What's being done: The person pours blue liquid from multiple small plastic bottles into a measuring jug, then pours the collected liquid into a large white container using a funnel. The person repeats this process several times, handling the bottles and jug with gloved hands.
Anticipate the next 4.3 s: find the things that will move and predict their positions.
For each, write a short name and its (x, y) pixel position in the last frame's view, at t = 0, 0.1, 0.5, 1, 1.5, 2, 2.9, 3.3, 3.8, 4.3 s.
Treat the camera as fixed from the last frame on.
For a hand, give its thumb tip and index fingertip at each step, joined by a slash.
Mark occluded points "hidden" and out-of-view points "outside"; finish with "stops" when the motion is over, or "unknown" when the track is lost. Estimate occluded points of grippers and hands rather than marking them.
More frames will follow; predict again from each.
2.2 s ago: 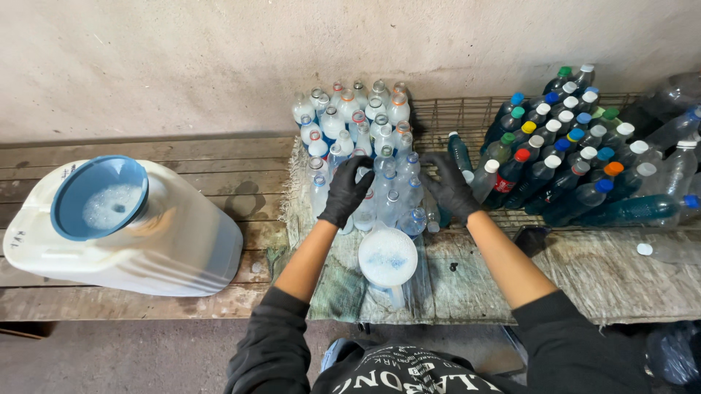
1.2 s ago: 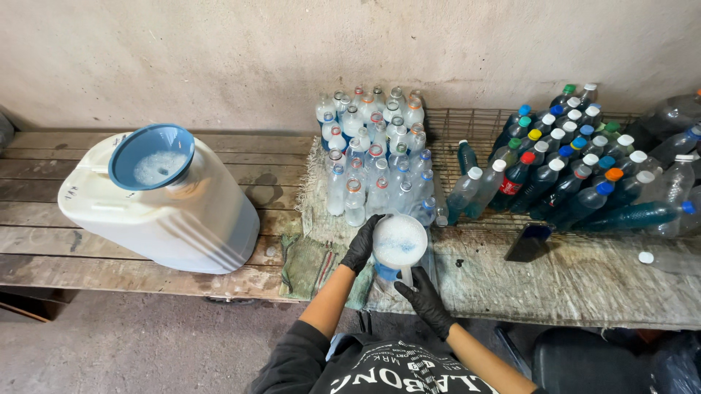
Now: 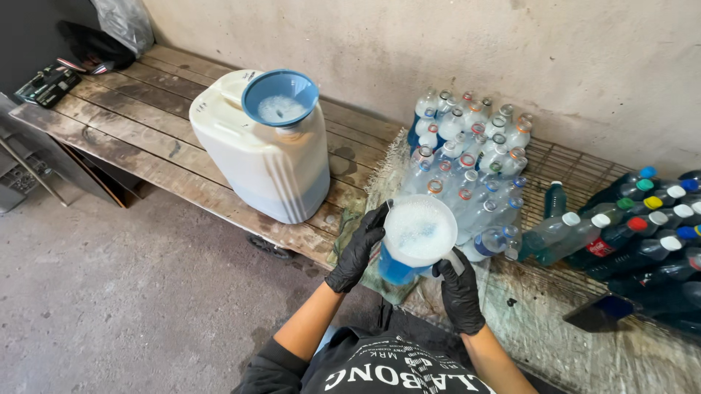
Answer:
translucent measuring jug: (416, 240) (404, 232) (352, 189) (324, 139) (337, 133) (337, 124) (328, 112) (344, 116) (335, 110) (309, 99)
left hand: (382, 234)/(383, 208) (369, 228)/(369, 204) (320, 194)/(321, 169) (266, 122)/(251, 81) (281, 126)/(271, 79) stops
right hand: (441, 264)/(436, 261) (430, 260)/(430, 265) (406, 199)/(401, 208) (392, 143)/(392, 161) (393, 121)/(405, 129) (386, 106)/(401, 110) (371, 94)/(387, 95) (385, 105)/(397, 88) (378, 101)/(385, 84) (342, 85)/(364, 79)

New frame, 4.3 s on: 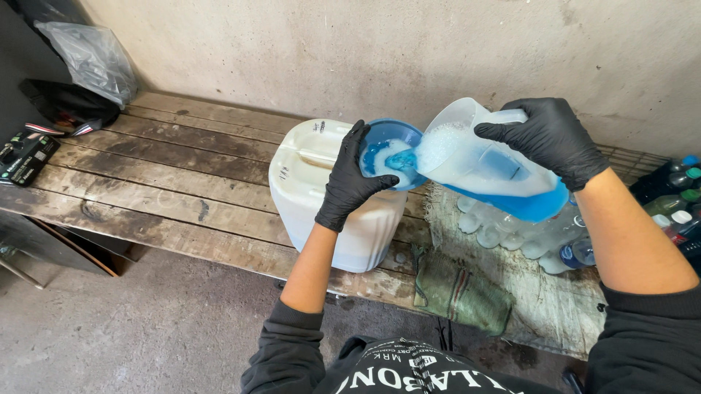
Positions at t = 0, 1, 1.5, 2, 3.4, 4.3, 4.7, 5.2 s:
translucent measuring jug: (491, 159) (491, 153) (492, 149) (489, 149) (492, 137) (502, 127) (504, 125) (507, 116)
right hand: (484, 130)/(501, 120) (481, 133)/(500, 119) (478, 139)/(498, 125) (473, 141)/(493, 130) (464, 142)/(483, 130) stops

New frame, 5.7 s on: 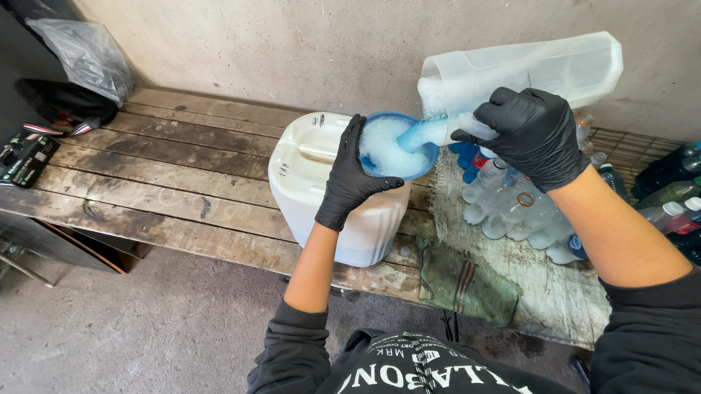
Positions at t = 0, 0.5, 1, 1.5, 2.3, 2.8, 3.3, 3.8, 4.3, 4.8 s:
translucent measuring jug: (517, 85) (502, 97) (487, 116) (514, 141) (559, 230) (569, 268) (575, 278) (569, 277) (572, 278) (574, 274)
left hand: (403, 182)/(368, 124) (403, 183)/(368, 122) (400, 177)/(366, 121) (365, 163)/(343, 130) (547, 252)/(535, 201) (572, 269)/(562, 239) (579, 278)/(566, 248) (557, 271)/(546, 251) (553, 267)/(540, 250) (542, 284)/(529, 267)
right hand: (461, 129)/(483, 123) (458, 128)/(480, 125) (494, 123)/(517, 115) (550, 136)/(565, 142) (613, 252)/(609, 241) (599, 296)/(591, 294) (574, 316)/(575, 306) (567, 317)/(566, 311) (557, 315)/(561, 309) (588, 321)/(592, 316)

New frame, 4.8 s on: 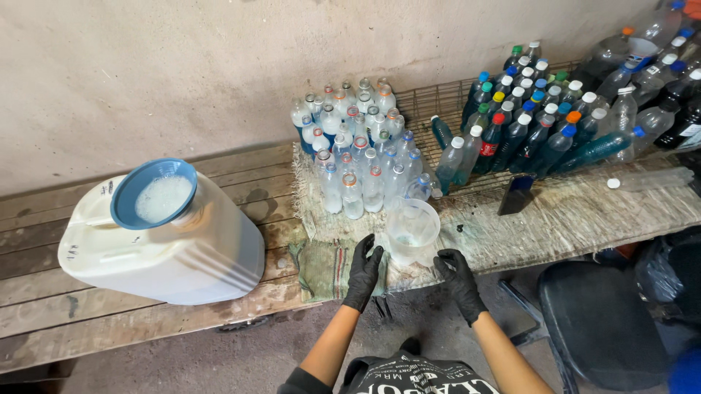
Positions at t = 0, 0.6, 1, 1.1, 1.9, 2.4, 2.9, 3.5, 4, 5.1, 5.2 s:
small clear bottle with dark neck ring: (372, 121) (372, 121) (372, 121) (372, 121) (374, 123) (372, 117) (372, 81) (365, 112) (350, 212) (358, 263) (359, 262)
small clear bottle with orange neck ring: (393, 125) (393, 125) (393, 125) (393, 125) (394, 118) (394, 112) (400, 74) (451, 92) (471, 193) (455, 244) (456, 244)
left hand: (381, 248)/(372, 237) (389, 207)/(384, 190) (387, 117)/(384, 104) (387, 111)/(385, 96) (369, 115)/(376, 111) (369, 116)/(373, 102) (372, 68)/(370, 53) (365, 89)/(359, 72) (356, 208)/(352, 186) (369, 256)/(353, 243) (372, 254)/(357, 244)
right hand: (436, 261)/(442, 255) (457, 217)/(461, 210) (429, 126)/(427, 116) (421, 116)/(421, 108) (393, 123)/(386, 112) (394, 113)/(390, 100) (402, 69)/(398, 52) (450, 76)/(459, 46) (468, 188)/(472, 163) (451, 239)/(456, 222) (447, 241)/(455, 224)

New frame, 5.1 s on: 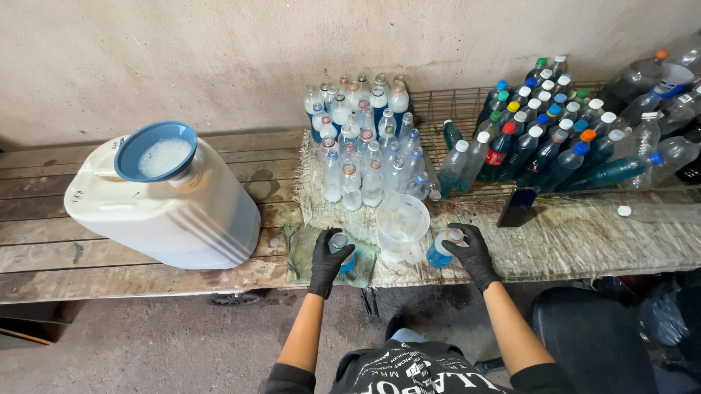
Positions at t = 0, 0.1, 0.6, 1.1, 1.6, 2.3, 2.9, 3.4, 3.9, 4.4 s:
small clear bottle with dark neck ring: (343, 253) (345, 253) (345, 250) (347, 244) (338, 237) (334, 229) (334, 227) (337, 226) (339, 221) (341, 215)
small clear bottle with orange neck ring: (445, 248) (446, 248) (445, 247) (453, 246) (466, 219) (470, 208) (470, 205) (471, 204) (469, 202) (467, 200)
left hand: (355, 247)/(341, 233) (358, 246)/(344, 234) (365, 250)/(339, 229) (364, 241)/(344, 222) (366, 238)/(370, 212) (361, 224)/(372, 216) (372, 217)/(374, 216) (371, 220)/(374, 218) (372, 230)/(375, 219) (377, 225)/(377, 217)
right hand: (442, 242)/(450, 226) (438, 244)/(449, 228) (430, 246)/(451, 229) (435, 243)/(460, 227) (442, 230)/(443, 198) (448, 215)/(456, 204) (457, 215)/(444, 202) (461, 209)/(444, 203) (460, 209)/(441, 202) (446, 205)/(432, 203)

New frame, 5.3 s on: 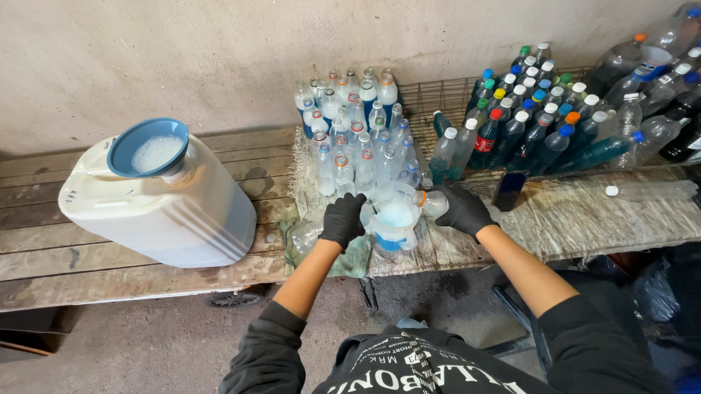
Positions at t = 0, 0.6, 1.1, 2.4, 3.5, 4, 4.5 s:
small clear bottle with dark neck ring: (325, 227) (347, 165) (362, 85) (371, 93) stops
small clear bottle with orange neck ring: (449, 207) (450, 183) (439, 113) (395, 99) (393, 112) stops
left hand: (361, 232)/(364, 202) (365, 164)/(338, 138) (378, 90)/(353, 61) (379, 97)/(367, 76) (382, 116)/(376, 106) (379, 126)/(372, 117) (381, 100)/(372, 93)
right hand: (435, 221)/(433, 190) (436, 188)/(452, 157) (434, 114)/(456, 89) (385, 103)/(392, 87) (391, 96)/(395, 86) (377, 95)/(381, 85) (384, 78)/(391, 70)

